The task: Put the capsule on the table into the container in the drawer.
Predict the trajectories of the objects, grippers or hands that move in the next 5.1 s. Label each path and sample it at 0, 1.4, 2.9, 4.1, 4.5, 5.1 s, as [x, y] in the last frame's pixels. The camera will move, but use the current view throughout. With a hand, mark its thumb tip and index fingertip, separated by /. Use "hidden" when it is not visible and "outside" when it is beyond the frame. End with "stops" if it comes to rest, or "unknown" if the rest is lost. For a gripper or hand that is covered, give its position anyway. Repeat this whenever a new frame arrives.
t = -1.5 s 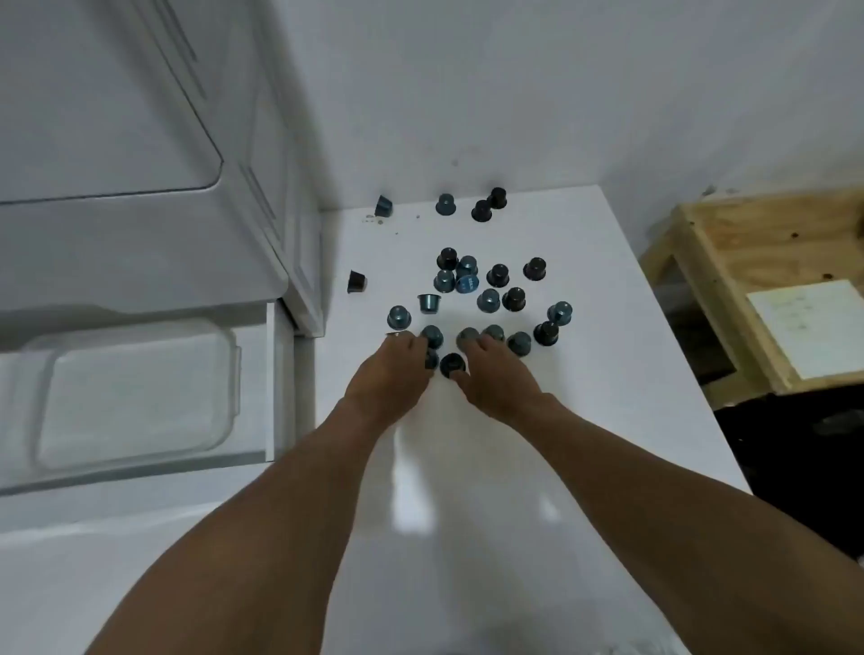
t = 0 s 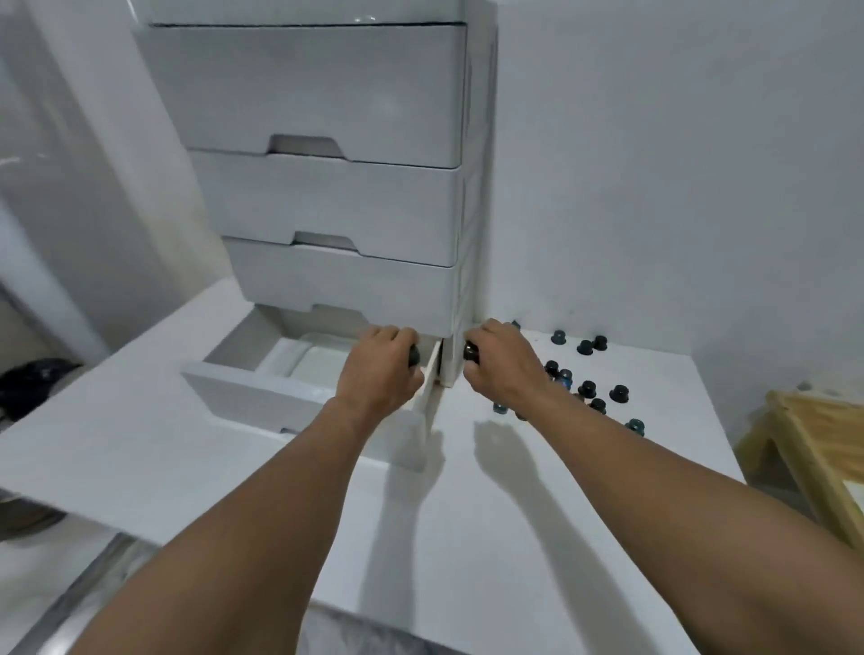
teal capsule with white lid: [413, 355] [272, 344] [287, 382] stops
black capsule with blue lid: [471, 351] [320, 354] [313, 390] [301, 391] stops
left hand: [410, 369]/[406, 354] [272, 352]/[285, 335] [289, 378]/[296, 374] [276, 352]/[283, 343] [264, 319]/[266, 301] [299, 359]/[299, 333]
right hand: [479, 363]/[478, 364] [319, 360]/[318, 346] [317, 388]/[318, 382] [317, 367]/[325, 361] [316, 324]/[329, 309] [371, 370]/[401, 352]

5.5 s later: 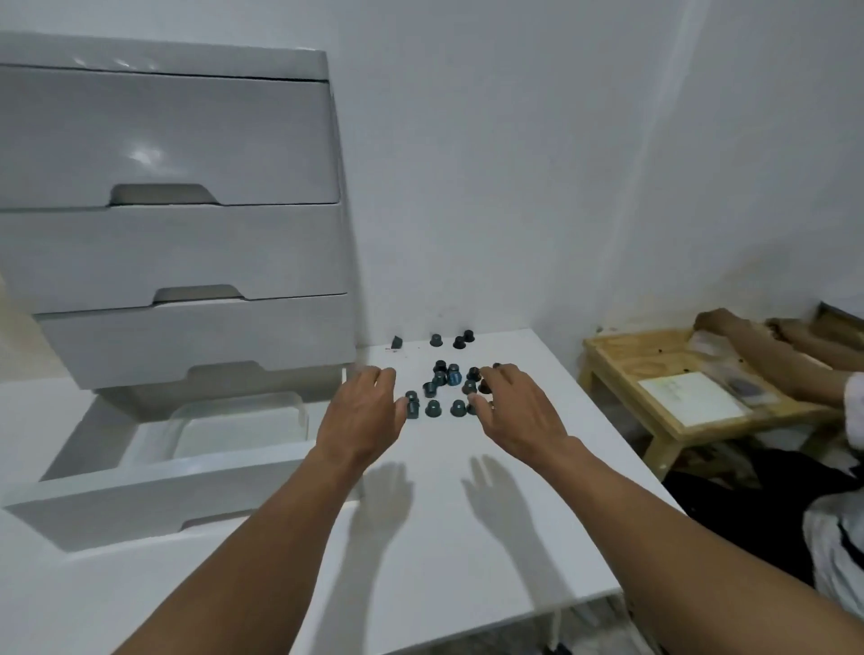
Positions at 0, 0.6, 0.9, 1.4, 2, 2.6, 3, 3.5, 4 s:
teal capsule with white lid: [494, 409] [494, 409] [494, 409] [498, 405] [503, 399] [486, 431] [393, 489] [182, 566] [137, 430]
black capsule with blue lid: [511, 403] [511, 403] [511, 403] [511, 402] [523, 397] [512, 407] [427, 446] [271, 495] [208, 404]
left hand: [398, 406]/[386, 395] [485, 409]/[472, 397] [503, 395]/[495, 388] [508, 402]/[501, 393] [499, 398]/[498, 396] [483, 440]/[478, 433] [384, 499]/[378, 475] [204, 555]/[172, 544] [152, 431]/[126, 422]
right hand: [476, 393]/[482, 378] [535, 404]/[534, 389] [540, 402]/[539, 394] [515, 400]/[508, 389] [532, 397]/[527, 395] [524, 410]/[517, 408] [436, 450]/[406, 431] [273, 505]/[263, 482] [206, 417]/[213, 401]

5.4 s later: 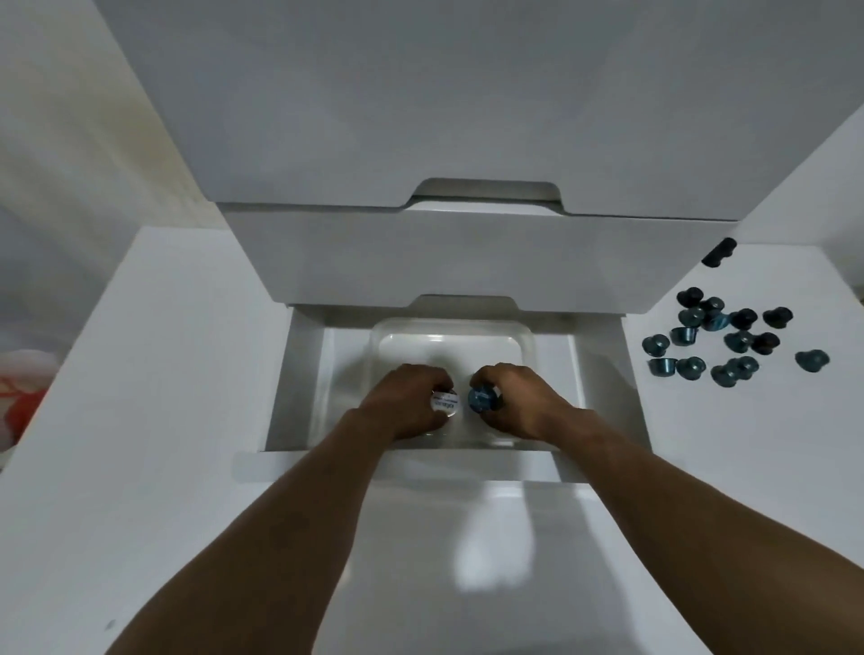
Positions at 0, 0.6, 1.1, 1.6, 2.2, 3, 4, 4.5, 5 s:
teal capsule with white lid: [443, 401] [446, 409] [440, 420] stops
black capsule with blue lid: [482, 398] [477, 404] [470, 417] stops
left hand: [448, 414]/[451, 383] [451, 421]/[453, 395] [442, 424]/[447, 404] [442, 428]/[445, 406] [437, 369]/[423, 350] [704, 596]/[719, 552] outside/[863, 441] [720, 359]/[712, 344] [686, 359]/[667, 345]
right hand: [483, 409]/[474, 383] [474, 409]/[469, 387] [469, 421]/[465, 402] [462, 423]/[458, 404] [503, 374]/[508, 340] outside outside [766, 378]/[751, 361] [693, 363]/[687, 360]

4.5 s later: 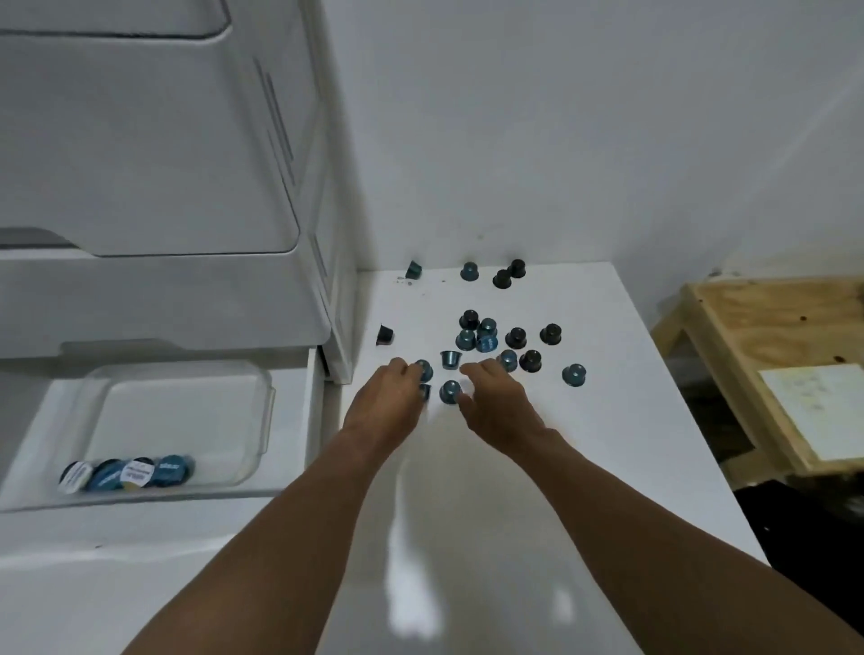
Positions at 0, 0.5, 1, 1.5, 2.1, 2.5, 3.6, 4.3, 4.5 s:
teal capsule with white lid: [424, 392] [426, 392] [421, 387] [437, 415] outside outside [44, 431] [186, 438] [192, 445]
teal capsule with blue lid: [450, 392] [445, 390] [450, 387] [468, 402] [323, 630] outside [130, 414] [220, 437] [226, 444]
left hand: [414, 384]/[418, 369] [431, 384]/[422, 371] [417, 381]/[417, 378] [439, 433]/[432, 391] outside/[157, 652] outside [45, 454]/[52, 404] [183, 453]/[197, 428] [192, 455]/[203, 436]
right hand: [470, 399]/[467, 383] [443, 387]/[444, 385] [454, 386]/[452, 386] [487, 423]/[465, 386] [317, 647]/[321, 642] outside [119, 437]/[112, 394] [210, 449]/[217, 421] [218, 451]/[225, 427]

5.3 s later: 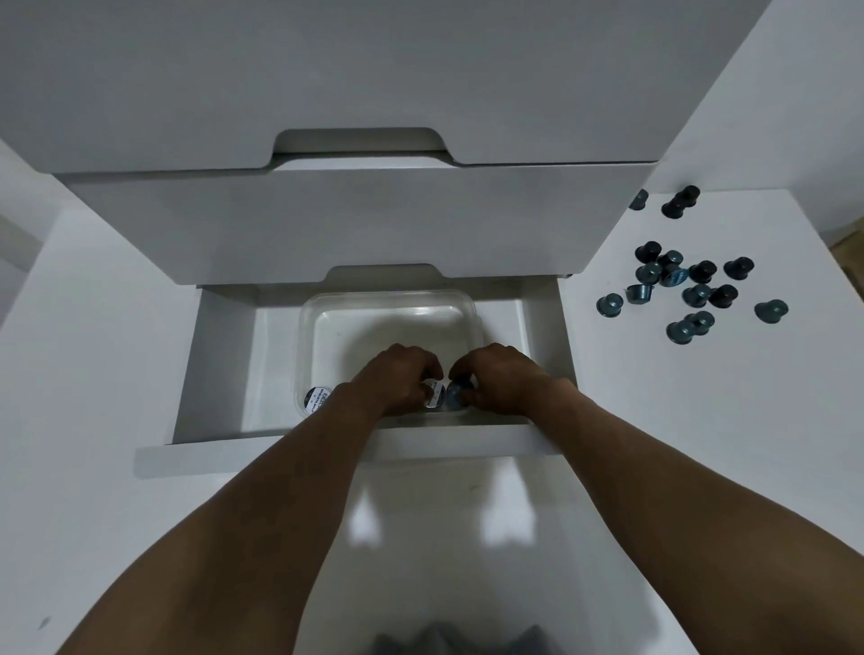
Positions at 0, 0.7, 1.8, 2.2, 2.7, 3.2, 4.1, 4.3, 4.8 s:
teal capsule with white lid: [679, 331] [679, 331] [679, 331] [679, 331] [679, 331] [679, 331] [696, 321] [727, 328] [756, 431]
teal capsule with blue lid: [699, 321] [699, 321] [699, 321] [699, 321] [699, 321] [699, 321] [733, 319] [773, 325] [838, 419]
left hand: [425, 389]/[438, 374] [409, 355]/[400, 334] [506, 618]/[488, 559] [829, 495]/[813, 459] [853, 386]/[830, 358] [732, 324]/[716, 314] [724, 322]/[712, 317] [762, 335]/[743, 318] [813, 474]/[787, 457]
right hand: [460, 391]/[452, 378] [462, 353]/[460, 331] [728, 638]/[752, 560] outside outside [759, 330]/[745, 305] [755, 321]/[745, 314] [797, 330]/[791, 326] outside/[858, 416]

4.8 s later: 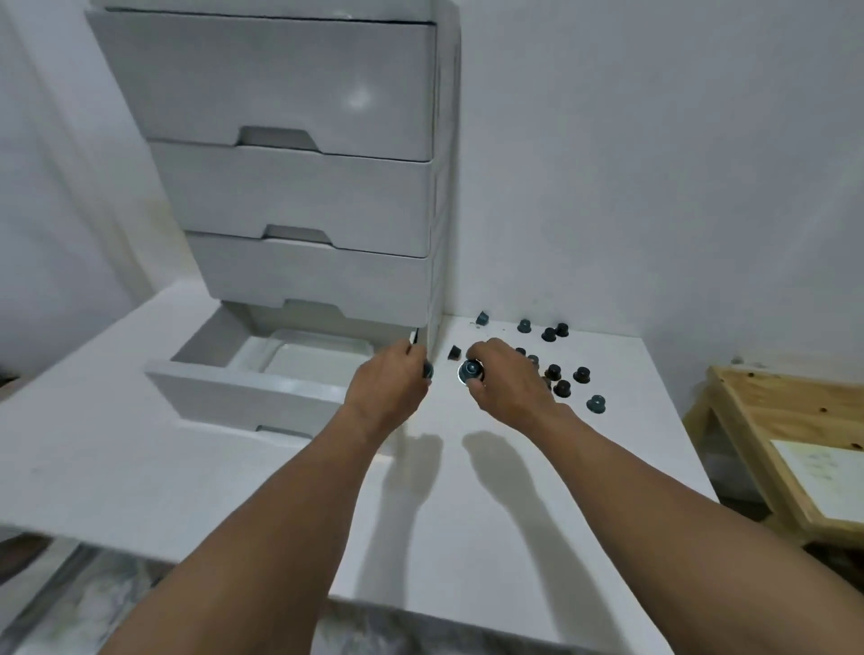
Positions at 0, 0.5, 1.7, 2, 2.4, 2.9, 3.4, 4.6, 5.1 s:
teal capsule with white lid: [427, 369] [223, 372] [217, 314] [246, 323] [269, 347] [277, 363] [276, 364] [252, 359] hidden
teal capsule with blue lid: [470, 370] [287, 374] [273, 320] [291, 337] [305, 358] [299, 372] [296, 373] [281, 375] [281, 375]
left hand: [421, 369]/[415, 364] [213, 378]/[210, 368] [227, 324]/[224, 307] [250, 325]/[258, 312] [267, 351]/[277, 339] [273, 364]/[284, 357] [273, 363]/[285, 358] [252, 344]/[254, 334] [241, 315]/[238, 297]
right hand: [480, 375]/[473, 366] [291, 387]/[284, 379] [257, 326]/[262, 307] [275, 339]/[281, 322] [293, 361]/[300, 346] [289, 373]/[298, 358] [293, 368]/[296, 358] [284, 351]/[296, 339] [294, 327]/[312, 315]

